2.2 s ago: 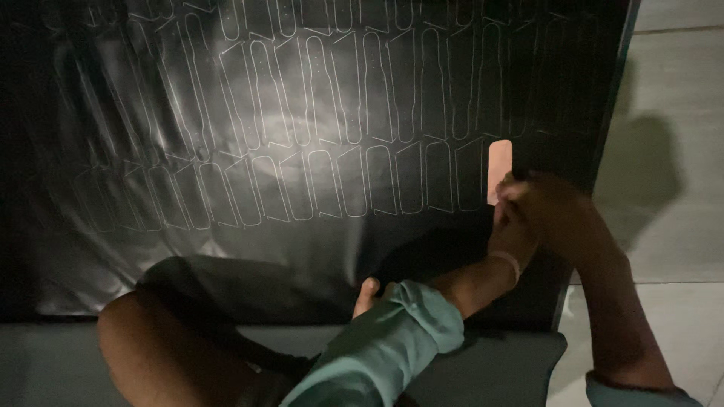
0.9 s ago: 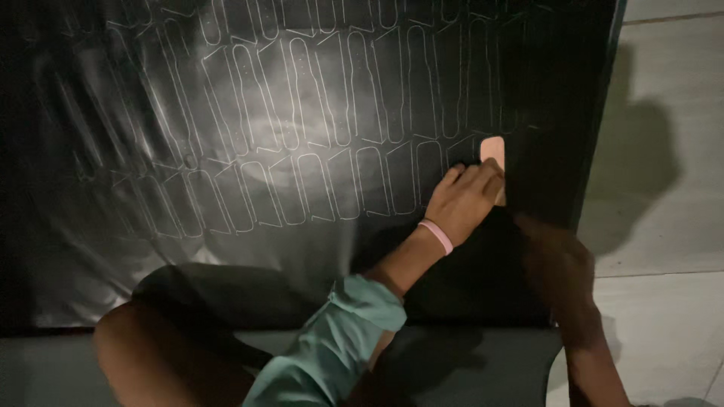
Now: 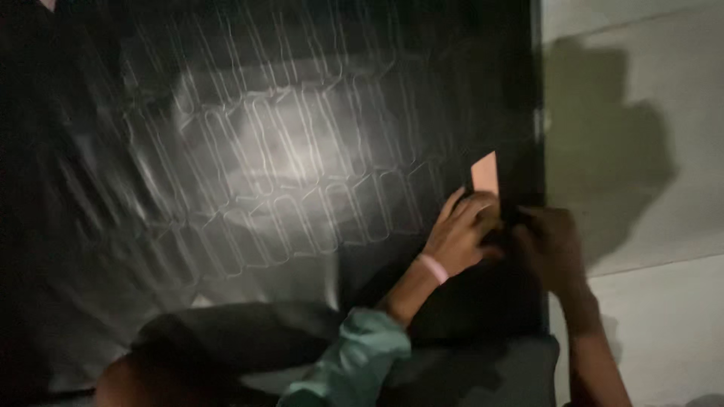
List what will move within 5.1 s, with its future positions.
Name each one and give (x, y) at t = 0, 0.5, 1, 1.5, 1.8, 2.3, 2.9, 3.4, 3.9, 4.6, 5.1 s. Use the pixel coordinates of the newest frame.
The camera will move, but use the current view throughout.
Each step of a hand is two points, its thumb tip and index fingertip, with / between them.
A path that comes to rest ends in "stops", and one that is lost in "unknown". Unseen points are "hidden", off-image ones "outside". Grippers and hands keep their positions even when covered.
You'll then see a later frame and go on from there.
pink card template: (486, 183) (481, 190) (482, 185) (476, 192) (489, 185) (482, 188) (482, 175) (485, 184) (473, 198) (491, 194) (490, 191)
thin marking pen: hidden hidden hidden hidden hidden (478, 169) (506, 151) hidden hidden hidden hidden
left hand: (493, 236)/(498, 220) (461, 215)/(470, 194) (462, 212)/(472, 189) (496, 228)/(492, 208) (361, 314)/(377, 311) (503, 242)/(502, 221) (484, 204)/(487, 184) (472, 208)/(480, 186) (466, 195)/(458, 190) (473, 228)/(481, 199) (470, 225)/(480, 197)
right hand: (517, 227)/(524, 209) (493, 227)/(498, 195) (491, 223)/(499, 192) (539, 191)/(542, 179) (509, 236)/(495, 219) (477, 196)/(482, 174) (536, 162)/(517, 152) (528, 246)/(512, 232) (534, 230)/(531, 215) (503, 227)/(508, 206) (503, 225)/(507, 205)

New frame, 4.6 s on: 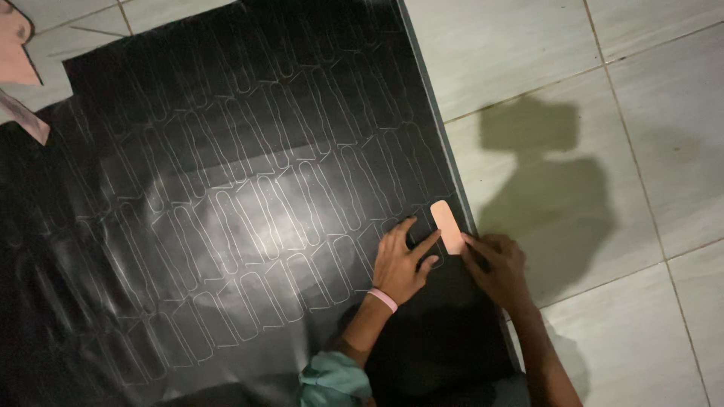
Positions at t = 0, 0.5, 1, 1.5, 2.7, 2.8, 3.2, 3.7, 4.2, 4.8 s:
pink card template: (447, 227) (445, 224) (443, 224) (455, 229) (450, 222) (453, 224) (459, 222) (447, 222) (377, 280) (411, 289)
thin marking pen: hidden hidden hidden hidden (465, 208) (476, 241) (472, 254) hidden hidden hidden
left hand: (434, 259)/(438, 232) (431, 257)/(436, 230) (431, 257)/(433, 229) (467, 260)/(461, 253) (461, 250)/(458, 234) (448, 240)/(453, 226) (445, 240)/(457, 233) (445, 237)/(455, 221) (379, 279)/(370, 259) (409, 309)/(392, 286)
right hand: (463, 256)/(464, 236) (463, 255)/(464, 236) (459, 251)/(459, 232) (533, 223)/(528, 216) (489, 219)/(474, 213) (490, 254)/(479, 240) (498, 274)/(482, 258) (528, 274)/(513, 268) (468, 254)/(478, 230) (448, 282)/(446, 260)

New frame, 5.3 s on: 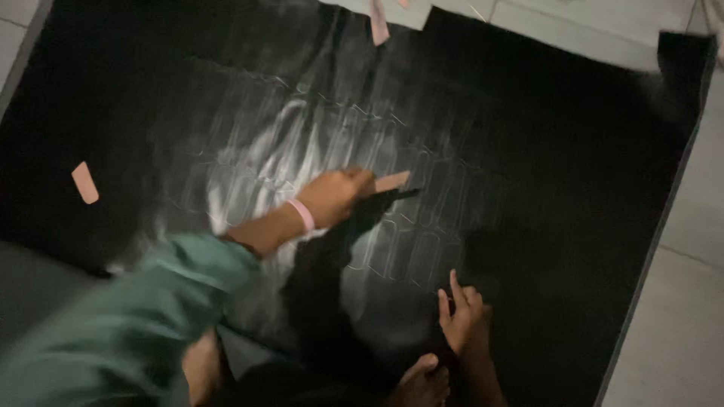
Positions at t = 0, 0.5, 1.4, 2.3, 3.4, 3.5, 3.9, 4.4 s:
pink card template: (387, 183) (302, 272) (221, 280) (227, 281) (244, 305) (248, 302) (190, 273) (182, 256)
left hand: (356, 198)/(369, 179) (294, 281)/(295, 267) (232, 288)/(217, 280) (234, 292)/(218, 291) (250, 310)/(238, 299) (247, 308)/(238, 298) (194, 284)/(195, 268) outside
right hand: (438, 289)/(451, 266) (418, 293)/(423, 274) (381, 274)/(381, 256) (297, 243)/(298, 221) (239, 226)/(231, 197) (241, 226)/(231, 195) (424, 270)/(427, 244) (410, 335)/(415, 303)

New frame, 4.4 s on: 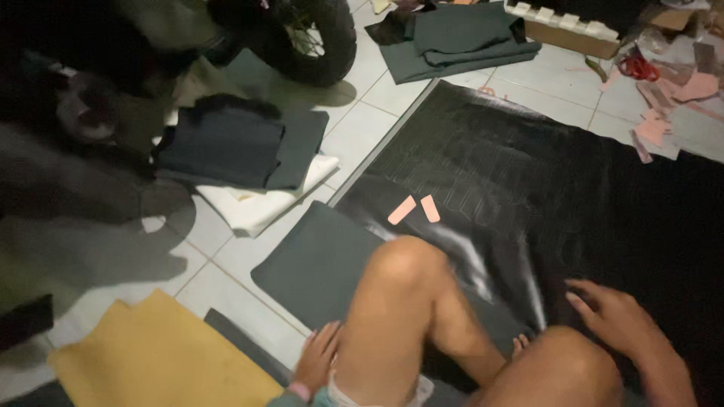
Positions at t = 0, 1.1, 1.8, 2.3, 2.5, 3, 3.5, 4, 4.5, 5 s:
pink card template: (402, 210) (417, 220) (375, 196) (373, 184) (375, 187) (375, 179) (362, 183) stops
left hand: (342, 350)/(345, 321) (348, 240)/(347, 234) (365, 220)/(367, 207) (367, 218)/(372, 204) (368, 217)/(372, 201) (365, 218)/(371, 205) (359, 213)/(367, 202) (359, 217)/(367, 206) stops
right hand: (573, 298)/(577, 282) (410, 242)/(439, 228) (391, 215)/(401, 217) (377, 223)/(400, 208) (380, 224)/(401, 208) (378, 214)/(400, 197) (373, 225)/(385, 207) (368, 230)/(381, 213) stops

